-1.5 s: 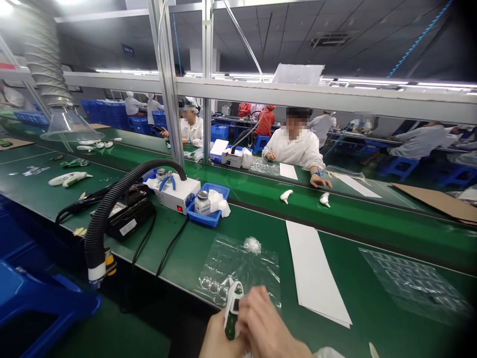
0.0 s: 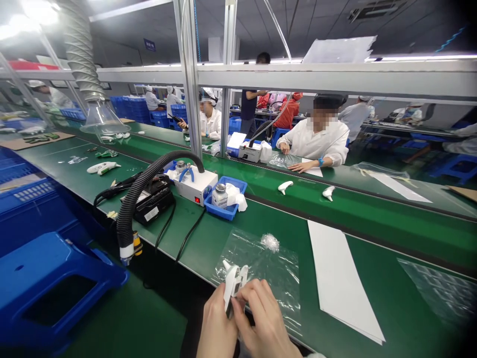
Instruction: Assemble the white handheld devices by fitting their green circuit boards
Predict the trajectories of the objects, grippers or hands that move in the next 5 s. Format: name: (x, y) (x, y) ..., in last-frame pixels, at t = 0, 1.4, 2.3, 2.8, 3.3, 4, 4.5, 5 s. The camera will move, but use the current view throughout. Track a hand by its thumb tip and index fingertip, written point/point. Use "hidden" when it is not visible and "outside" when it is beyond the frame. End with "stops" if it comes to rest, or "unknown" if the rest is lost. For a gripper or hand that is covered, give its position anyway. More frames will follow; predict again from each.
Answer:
white device body with green circuit board: (230, 288) (219, 307) (242, 300) (240, 301) (190, 298) (123, 295) (123, 298) (109, 301)
white device front cover: (241, 283) (238, 315) (260, 314) (261, 312) (217, 296) (139, 282) (137, 285) (125, 285)
small clear display lens: hidden (273, 294) (265, 292) (264, 291) (216, 278) (135, 273) (133, 275) (120, 277)
left hand: (238, 299)/(244, 288) (238, 311)/(232, 308) (258, 310)/(254, 305) (257, 311)/(253, 305) unknown
right hand: (240, 299)/(238, 309) (274, 290)/(275, 301) (272, 286)/(275, 300) (268, 291)/(276, 301) (211, 290)/(208, 295) (142, 265)/(137, 289) (142, 266)/(138, 290) (129, 265)/(125, 287)

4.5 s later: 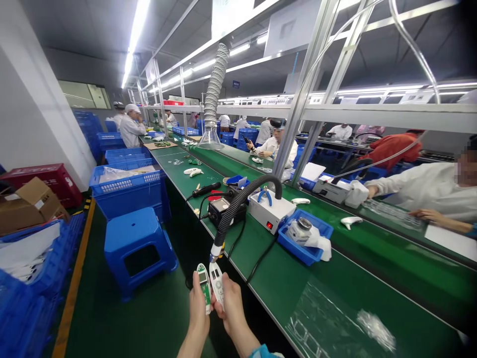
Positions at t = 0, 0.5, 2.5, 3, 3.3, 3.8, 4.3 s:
white device body with green circuit board: (204, 289) (196, 285) (282, 338) outside outside outside outside
white device front cover: (217, 284) (208, 278) (292, 344) outside outside outside outside
small clear display lens: (215, 273) (206, 269) hidden hidden hidden hidden hidden
left hand: (199, 271)/(212, 289) (191, 271)/(204, 287) (305, 356)/(290, 335) unknown
right hand: (224, 270)/(215, 290) (213, 262)/(207, 280) unknown

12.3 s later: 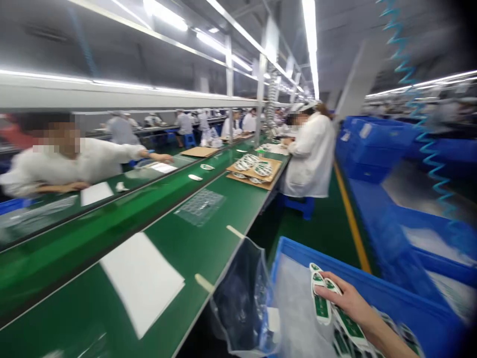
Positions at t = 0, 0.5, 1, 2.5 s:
bunch of white device bodies with green boards: (328, 300) outside outside outside
right hand: (315, 286)/(314, 281) outside outside outside

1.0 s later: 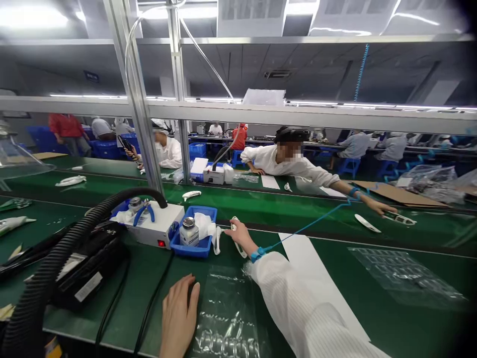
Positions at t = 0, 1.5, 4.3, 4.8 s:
bunch of white device bodies with green boards: (227, 239) (236, 229) hidden hidden
left hand: (195, 288)/(197, 281) (233, 243)/(228, 233) unknown
right hand: (226, 227)/(230, 221) (241, 231)/(242, 227) unknown

